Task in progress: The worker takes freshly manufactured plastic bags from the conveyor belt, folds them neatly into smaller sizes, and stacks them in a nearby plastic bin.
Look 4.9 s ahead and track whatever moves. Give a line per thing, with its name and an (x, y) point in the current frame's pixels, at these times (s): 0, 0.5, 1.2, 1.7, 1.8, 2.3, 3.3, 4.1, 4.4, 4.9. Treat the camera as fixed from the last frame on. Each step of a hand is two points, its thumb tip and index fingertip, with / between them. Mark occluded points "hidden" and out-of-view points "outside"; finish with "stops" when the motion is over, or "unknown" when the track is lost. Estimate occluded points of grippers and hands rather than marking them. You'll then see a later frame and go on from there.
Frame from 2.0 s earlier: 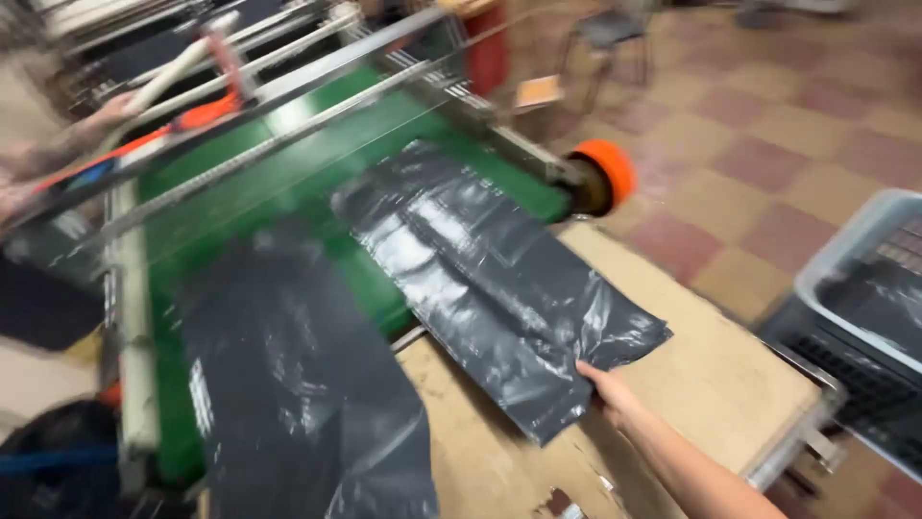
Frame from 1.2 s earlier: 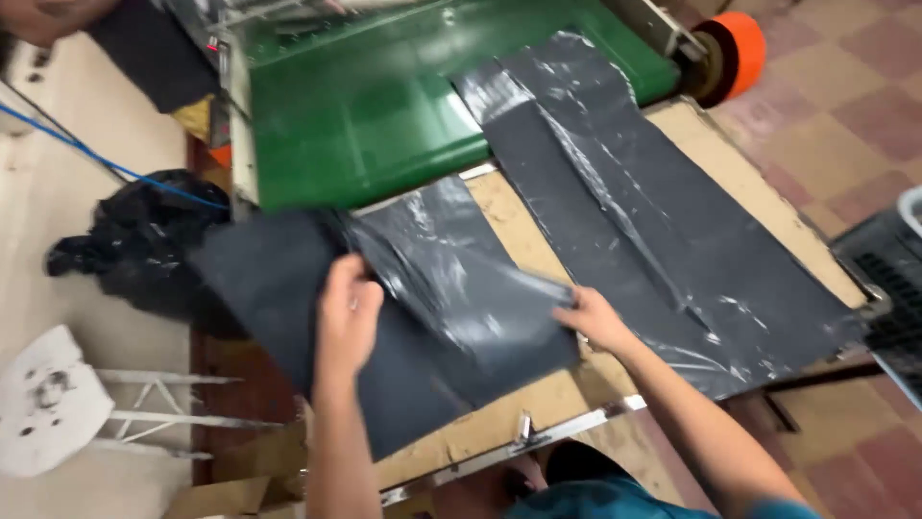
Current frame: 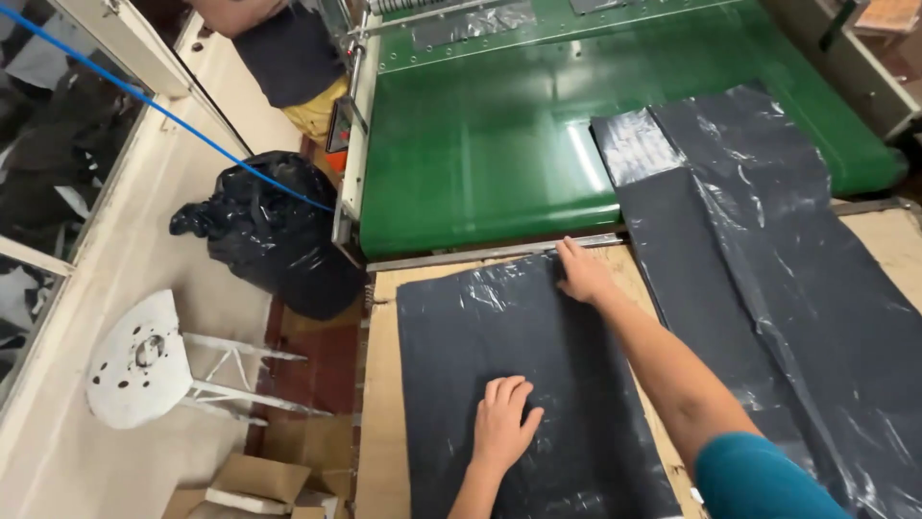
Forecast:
dark gray plastic bag bundle: (519, 396) (504, 436) (531, 453) (530, 438) (518, 449) (559, 505) (514, 457) stops
dark gray plastic bag bundle: (764, 296) (764, 296) (764, 296) (764, 296) (764, 296) (764, 296) (737, 337) (804, 461) (727, 388) (696, 400)
left hand: (537, 408)/(530, 388) (445, 393)/(427, 385) (521, 427)/(507, 391) (487, 482)/(450, 441) (482, 505)/(452, 458) outside outside/(821, 500) outside (694, 328)/(684, 346) (709, 332)/(685, 308)
right hand: (561, 281)/(557, 240) (607, 432)/(596, 419) (501, 454)/(508, 404) (547, 479)/(558, 430) outside/(536, 472) outside outside outside outside (791, 275)/(822, 251)

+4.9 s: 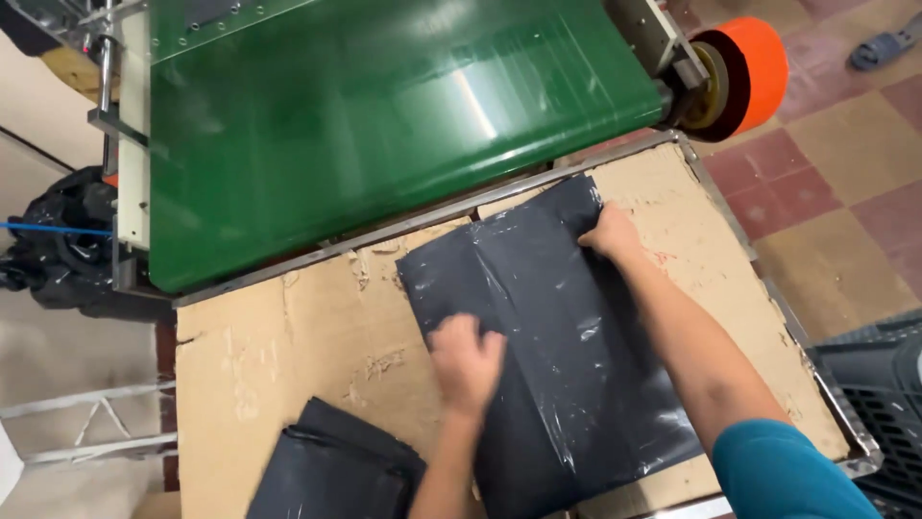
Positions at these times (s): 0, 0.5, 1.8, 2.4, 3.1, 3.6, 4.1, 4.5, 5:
dark gray plastic bag bundle: (334, 469) (334, 469) (334, 469) (334, 469) (334, 469) (356, 492) (363, 480) (376, 467) (368, 482)
dark gray plastic bag bundle: (555, 353) (585, 450) (596, 424) (627, 468) (670, 439) (584, 516) outside outside outside
left hand: (484, 331)/(454, 315) (497, 363)/(491, 379) (570, 446)/(534, 385) (586, 459)/(572, 457) (600, 385)/(582, 377) outside (291, 460)/(280, 454) (266, 485)/(265, 494) (321, 474)/(313, 460)
right hand: (579, 243)/(606, 213) (675, 390)/(671, 383) (599, 396)/(595, 353) outside (699, 467)/(703, 464) (659, 463)/(669, 473) outside outside/(390, 505) outside/(429, 485)

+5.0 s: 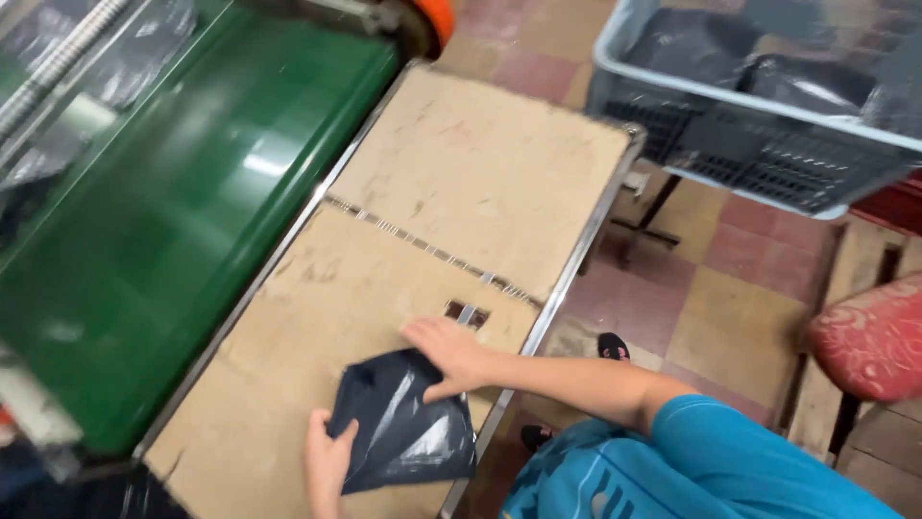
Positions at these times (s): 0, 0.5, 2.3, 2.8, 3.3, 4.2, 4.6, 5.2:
dark gray plastic bag bundle: (403, 425) (643, 169) hidden hidden hidden hidden hidden hidden
dark gray plastic bag bundle: (403, 418) (699, 123) (861, 49) (891, 37) hidden hidden hidden hidden
left hand: (351, 424)/(338, 422) (615, 152)/(566, 158) (881, 82)/(854, 96) unknown
right hand: (418, 389)/(410, 327) (723, 140)/(720, 130) (784, 61)/(792, 24) (593, 213)/(583, 208) (524, 290)/(515, 239) (525, 299)/(510, 247) stops

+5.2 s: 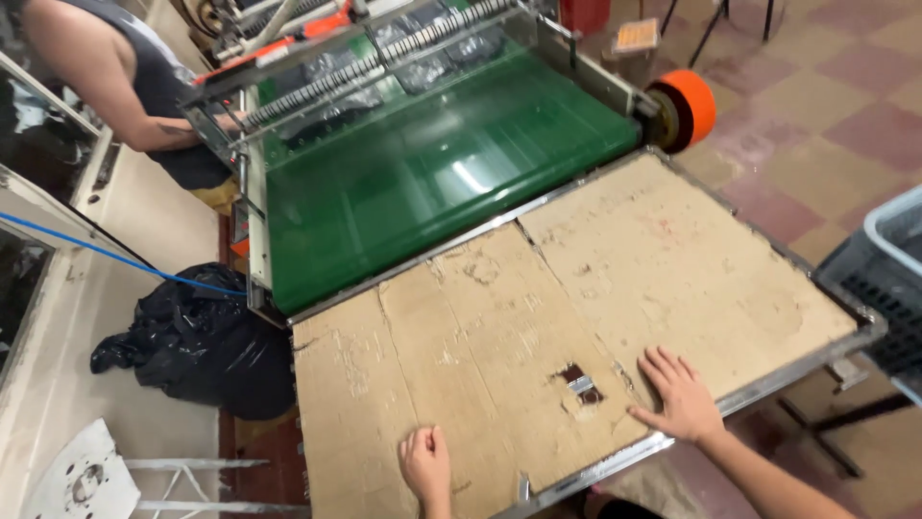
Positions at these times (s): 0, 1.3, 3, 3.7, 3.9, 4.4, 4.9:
dark gray plastic bag bundle: hidden (326, 65) (430, 412) (386, 366) (397, 361) (424, 374) (437, 373)
left hand: (435, 429)/(434, 446) (409, 304)/(413, 310) outside (377, 490)/(371, 518) (368, 466)/(364, 473) (385, 470)/(367, 478) (425, 364)/(424, 357)
right hand: (626, 411)/(639, 356) (572, 245)/(572, 247) (582, 423)/(577, 427) (505, 371)/(521, 370) (510, 352)/(521, 353) (530, 365)/(546, 364) (448, 291)/(433, 260)

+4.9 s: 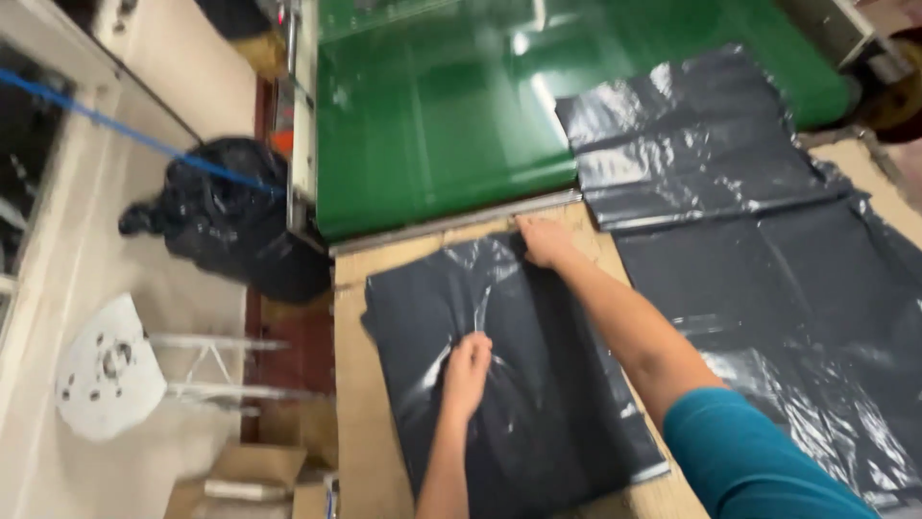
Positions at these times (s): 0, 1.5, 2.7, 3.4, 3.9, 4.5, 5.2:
dark gray plastic bag bundle: (504, 375) (501, 463) (473, 449) (477, 439) stops
dark gray plastic bag bundle: (749, 267) (749, 267) (749, 267) (749, 284) (764, 285) (854, 371) (733, 342)
left hand: (489, 355)/(487, 343) outside/(433, 509) (583, 462)/(575, 433) (725, 454)/(755, 430) (742, 499)/(762, 443) outside (654, 254)/(635, 254)
right hand: (526, 260)/(517, 217) (558, 454)/(559, 420) (902, 421)/(909, 403) outside outside outside (877, 258)/(882, 253)

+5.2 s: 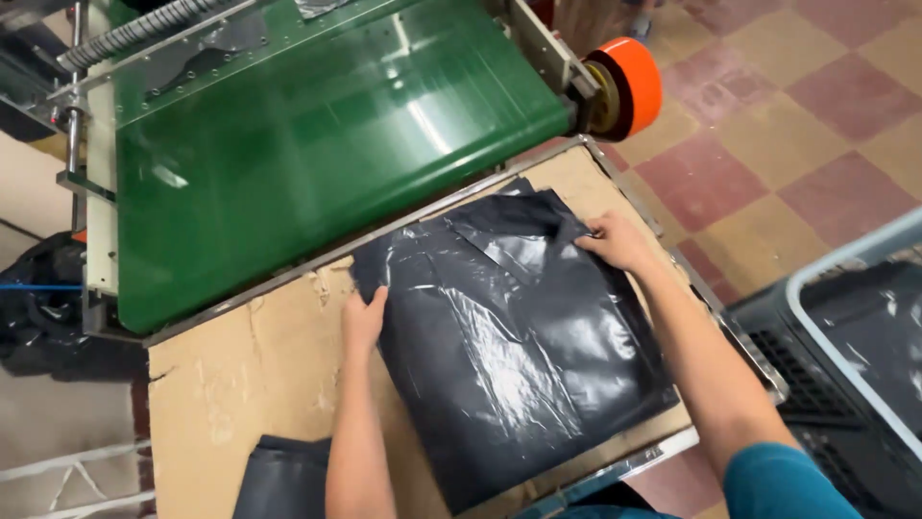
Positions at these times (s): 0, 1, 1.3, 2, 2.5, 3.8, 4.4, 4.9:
dark gray plastic bag bundle: (511, 339) (520, 339) (514, 370) (520, 378) (522, 382) (565, 363) (572, 373) (563, 368)
left hand: (384, 288)/(380, 290) (426, 288)/(465, 292) (377, 352)/(418, 345) (501, 416)/(471, 382) (486, 372)/(455, 335) (519, 335)/(505, 329) (521, 327)/(522, 323) (526, 323)/(513, 313)
right hand: (574, 247)/(583, 241) (524, 230)/(520, 220) (596, 366)/(605, 365) (508, 405)/(507, 354) (511, 334)/(506, 297) (627, 323)/(635, 315) (618, 354)/(610, 347) (582, 361)/(578, 299)

